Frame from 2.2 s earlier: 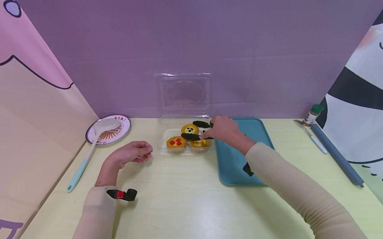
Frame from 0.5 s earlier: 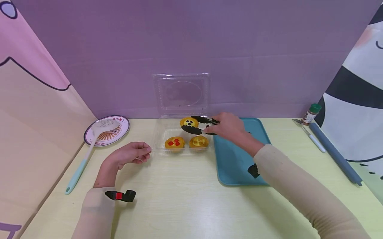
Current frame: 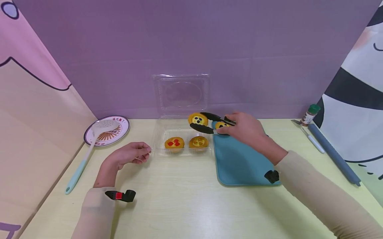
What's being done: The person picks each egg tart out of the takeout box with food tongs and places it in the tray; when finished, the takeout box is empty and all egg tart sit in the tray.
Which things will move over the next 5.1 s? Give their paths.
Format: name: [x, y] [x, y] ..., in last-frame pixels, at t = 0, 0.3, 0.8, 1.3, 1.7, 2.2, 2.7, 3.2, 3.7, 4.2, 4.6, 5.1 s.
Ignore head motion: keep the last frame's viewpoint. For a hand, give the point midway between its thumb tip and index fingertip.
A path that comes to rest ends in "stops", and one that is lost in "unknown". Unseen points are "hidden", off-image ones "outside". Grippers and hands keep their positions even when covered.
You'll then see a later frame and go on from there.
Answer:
black food tongs: [224, 126] [241, 127] [264, 127] [271, 131] [267, 133] [267, 133] [266, 133] [266, 133] [266, 133] [267, 133] [268, 132] [267, 127]
egg tart with dark berries: [198, 121] [212, 119] [237, 118] [246, 124] [245, 127] stops
right hand: [216, 124] [232, 124] [255, 126] [262, 130] stops

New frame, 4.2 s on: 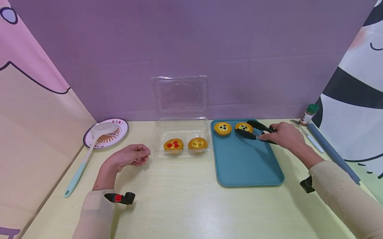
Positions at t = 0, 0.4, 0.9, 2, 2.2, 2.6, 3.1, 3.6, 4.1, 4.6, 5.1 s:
black food tongs: [266, 133] [266, 133] [266, 128] [223, 134] [216, 136] [210, 137] [205, 137] [200, 136] [196, 137] [191, 137] [191, 139]
right hand: [258, 132] [259, 130] [258, 132] [216, 131] [209, 133] [202, 134] [196, 134] [191, 134] [187, 134] [183, 135] [182, 137]

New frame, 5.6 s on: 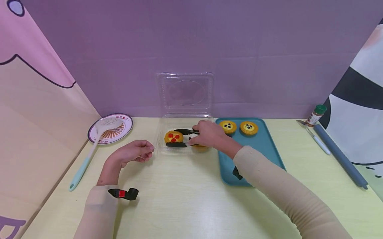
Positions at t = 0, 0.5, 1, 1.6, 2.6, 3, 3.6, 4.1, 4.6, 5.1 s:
black food tongs: [195, 138] [196, 138] [196, 136] [200, 133] [217, 133] [224, 135] [238, 135] [250, 139] [259, 143] [260, 147]
egg tart with red fruit: [174, 138] [175, 137] [175, 135] [178, 131] [192, 127] [198, 129] [211, 127] [223, 130] [231, 135] [233, 140]
right hand: [185, 136] [187, 135] [187, 133] [192, 130] [210, 130] [216, 132] [230, 131] [243, 135] [250, 140] [251, 145]

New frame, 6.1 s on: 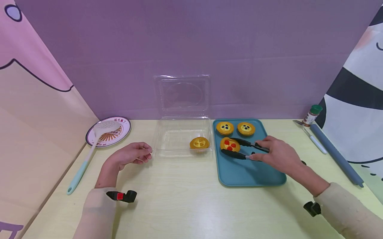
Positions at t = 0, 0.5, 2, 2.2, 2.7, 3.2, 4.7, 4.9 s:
black food tongs: [255, 152] [254, 152] [254, 151] [255, 150] [253, 147] [249, 137] [217, 132] [215, 133]
right hand: [246, 149] [246, 150] [246, 148] [246, 148] [246, 145] [241, 134] [205, 132] [205, 132]

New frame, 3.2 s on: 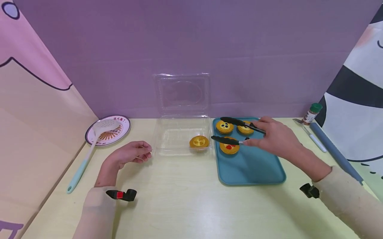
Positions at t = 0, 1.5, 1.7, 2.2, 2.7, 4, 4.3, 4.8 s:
black food tongs: [249, 135] [216, 131] [215, 132] [214, 132] [213, 133] [215, 132] [219, 131] [234, 129]
egg tart with yellow fruit: [199, 142] [193, 138] [194, 138] [194, 138] [194, 137] [193, 133] [196, 131] [209, 126]
right hand: [241, 133] [205, 131] [204, 130] [205, 130] [203, 133] [204, 131] [208, 130] [226, 127]

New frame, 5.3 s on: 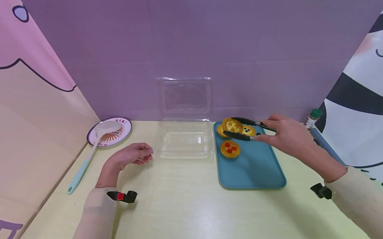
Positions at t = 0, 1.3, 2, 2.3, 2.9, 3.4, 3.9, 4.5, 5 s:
black food tongs: [260, 132] [277, 151] [276, 151] [276, 150] [276, 150] [278, 150] [281, 149] [298, 139] [311, 156]
egg tart with yellow fruit: [232, 127] [252, 148] stops
right hand: [250, 130] [266, 149] [265, 149] [265, 149] [265, 148] [267, 148] [269, 147] [288, 135] [302, 152]

